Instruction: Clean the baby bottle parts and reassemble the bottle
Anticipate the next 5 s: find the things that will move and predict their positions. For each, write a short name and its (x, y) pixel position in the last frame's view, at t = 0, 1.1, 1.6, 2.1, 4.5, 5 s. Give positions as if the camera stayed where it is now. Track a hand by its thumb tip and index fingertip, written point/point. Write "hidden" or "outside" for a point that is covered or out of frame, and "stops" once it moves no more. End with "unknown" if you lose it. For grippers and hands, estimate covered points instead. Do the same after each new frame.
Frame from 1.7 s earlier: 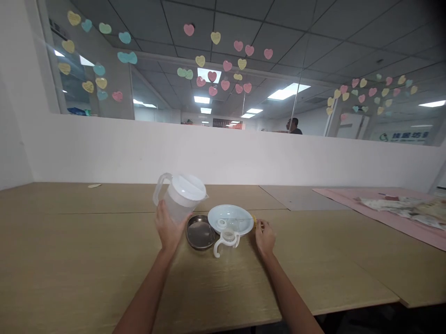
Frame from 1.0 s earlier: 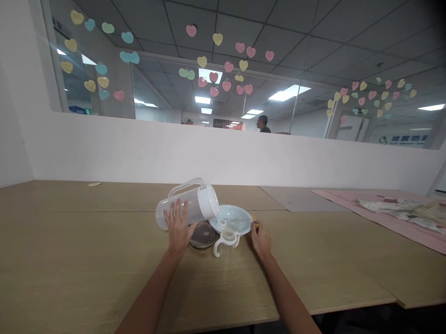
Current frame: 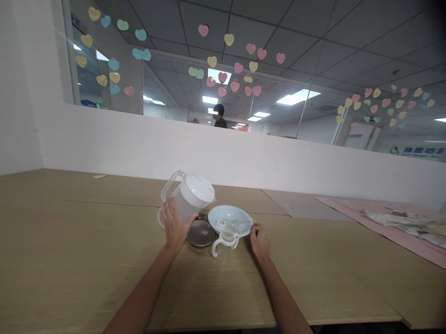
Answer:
translucent plastic pitcher: (187, 199) (181, 197) (177, 199) (171, 203) stops
yellow sponge brush with green handle: (256, 227) (256, 227) (256, 227) (256, 227) (259, 223) (265, 221)
left hand: (197, 213)/(173, 197) (188, 211)/(162, 200) (186, 210)/(158, 201) (182, 207)/(154, 202) (233, 214)/(235, 216) (235, 225)/(236, 227)
right hand: (254, 227)/(253, 226) (254, 227)/(253, 227) (253, 226)/(253, 226) (253, 227)/(253, 226) (261, 234)/(259, 227) (265, 230)/(265, 224)

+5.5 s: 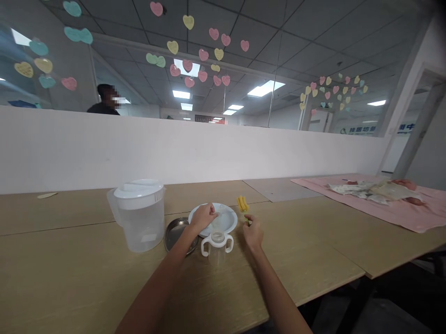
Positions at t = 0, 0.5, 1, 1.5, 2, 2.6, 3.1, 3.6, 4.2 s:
yellow sponge brush with green handle: (241, 210) (232, 206) (233, 207) (229, 216) (232, 210) (237, 209) (239, 211) (231, 216) (234, 215)
bottle straw with disc and white weight: (216, 200) (214, 198) (208, 192) (200, 191) (186, 211) (170, 235) stops
clear bottle cap: hidden hidden hidden hidden (216, 222) (214, 216) (212, 212) (218, 207) (222, 206)
left hand: (216, 215)/(215, 214) (217, 200)/(218, 200) (212, 190)/(212, 192) (200, 190)/(202, 191) (183, 218)/(183, 219) (213, 219)/(215, 210) (214, 214)/(214, 206) (221, 209)/(223, 201) (224, 214)/(226, 202)

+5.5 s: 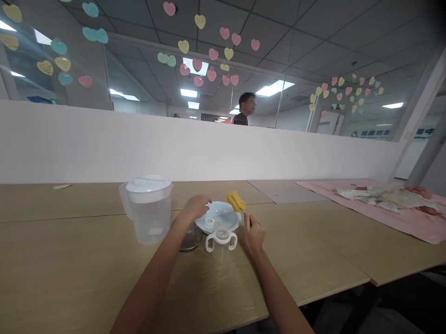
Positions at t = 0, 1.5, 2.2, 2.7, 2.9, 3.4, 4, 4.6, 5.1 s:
yellow sponge brush with green handle: (242, 212) (243, 208) (243, 210) (242, 208) (238, 215) (232, 221) (236, 215) (237, 214) (251, 213)
white bottle collar ring: (210, 223) (210, 223) (210, 223) (212, 219) (214, 212) (195, 213) (192, 233) (191, 234) (189, 235)
clear silicone nipple: hidden (222, 193) (193, 232) hidden hidden hidden hidden hidden hidden
left hand: (204, 209)/(207, 205) (212, 196)/(213, 197) (195, 227)/(198, 227) (211, 223)/(213, 221) (213, 218)/(213, 215) (198, 220)/(196, 217) (193, 237)/(194, 226) (192, 234)/(188, 226) (226, 249)/(218, 234)
right hand: (247, 215)/(245, 225) (246, 213)/(245, 223) (246, 212)/(245, 221) (247, 213)/(244, 222) (242, 217)/(241, 226) (235, 222)/(240, 231) (239, 219)/(243, 229) (240, 218)/(243, 229) (253, 217)/(248, 225)

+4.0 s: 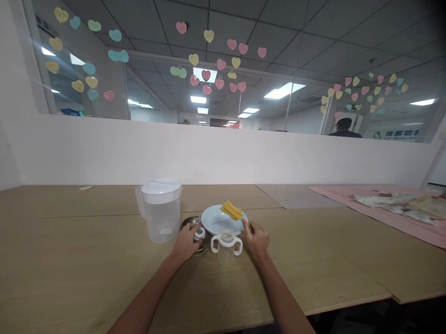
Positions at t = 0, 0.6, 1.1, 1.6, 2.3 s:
yellow sponge brush with green handle: (242, 218) (243, 217) (256, 217) (235, 212) (268, 220)
clear baby bottle with white handles: (226, 248) (226, 248) (223, 249) (220, 217) (200, 201)
left hand: (200, 238)/(202, 227) (199, 235)/(195, 227) (231, 250)/(224, 235) (228, 227)/(228, 210) (208, 200)/(207, 192)
right hand: (245, 222)/(249, 232) (246, 221)/(249, 232) (257, 220)/(254, 228) (238, 215)/(246, 216) (275, 221)/(275, 230)

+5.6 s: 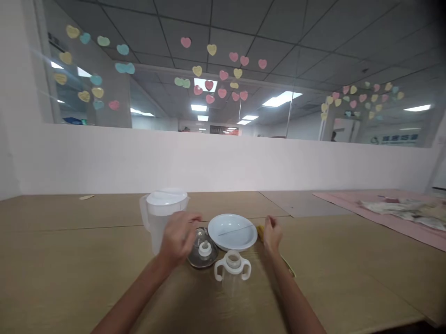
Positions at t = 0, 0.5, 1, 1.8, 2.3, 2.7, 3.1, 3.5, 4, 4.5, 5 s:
bottle straw with disc and white weight: hidden hidden hidden (206, 223) (212, 202) (227, 211) (229, 213) (230, 214) (230, 214) (234, 218) (237, 219)
thin wire straw brush: (234, 230) (238, 229) (236, 229) (240, 231) (263, 225) hidden hidden hidden hidden (258, 222) (250, 222)
left hand: (190, 223)/(194, 218) (210, 228)/(211, 231) unknown

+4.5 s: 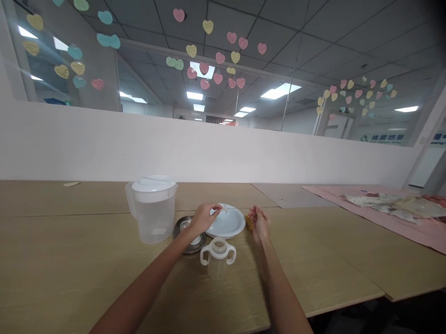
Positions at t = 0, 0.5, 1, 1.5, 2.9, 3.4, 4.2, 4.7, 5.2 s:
bottle straw with disc and white weight: (222, 208) (225, 209) (222, 207) (223, 209) (223, 209) (225, 208) (229, 212) (227, 213) (225, 220)
thin wire straw brush: (243, 212) (236, 212) (234, 210) (234, 210) hidden (237, 210) (239, 204) (240, 199) (226, 211)
left hand: (219, 211)/(223, 209) (223, 212)/(225, 211) (219, 209)/(221, 209) (221, 212)/(224, 212) (220, 209)/(223, 208) (224, 210)/(226, 208) (227, 214)/(230, 212) (225, 216)/(229, 213) (228, 220)/(233, 222)
right hand: (256, 206)/(254, 209) (244, 207)/(241, 210) stops

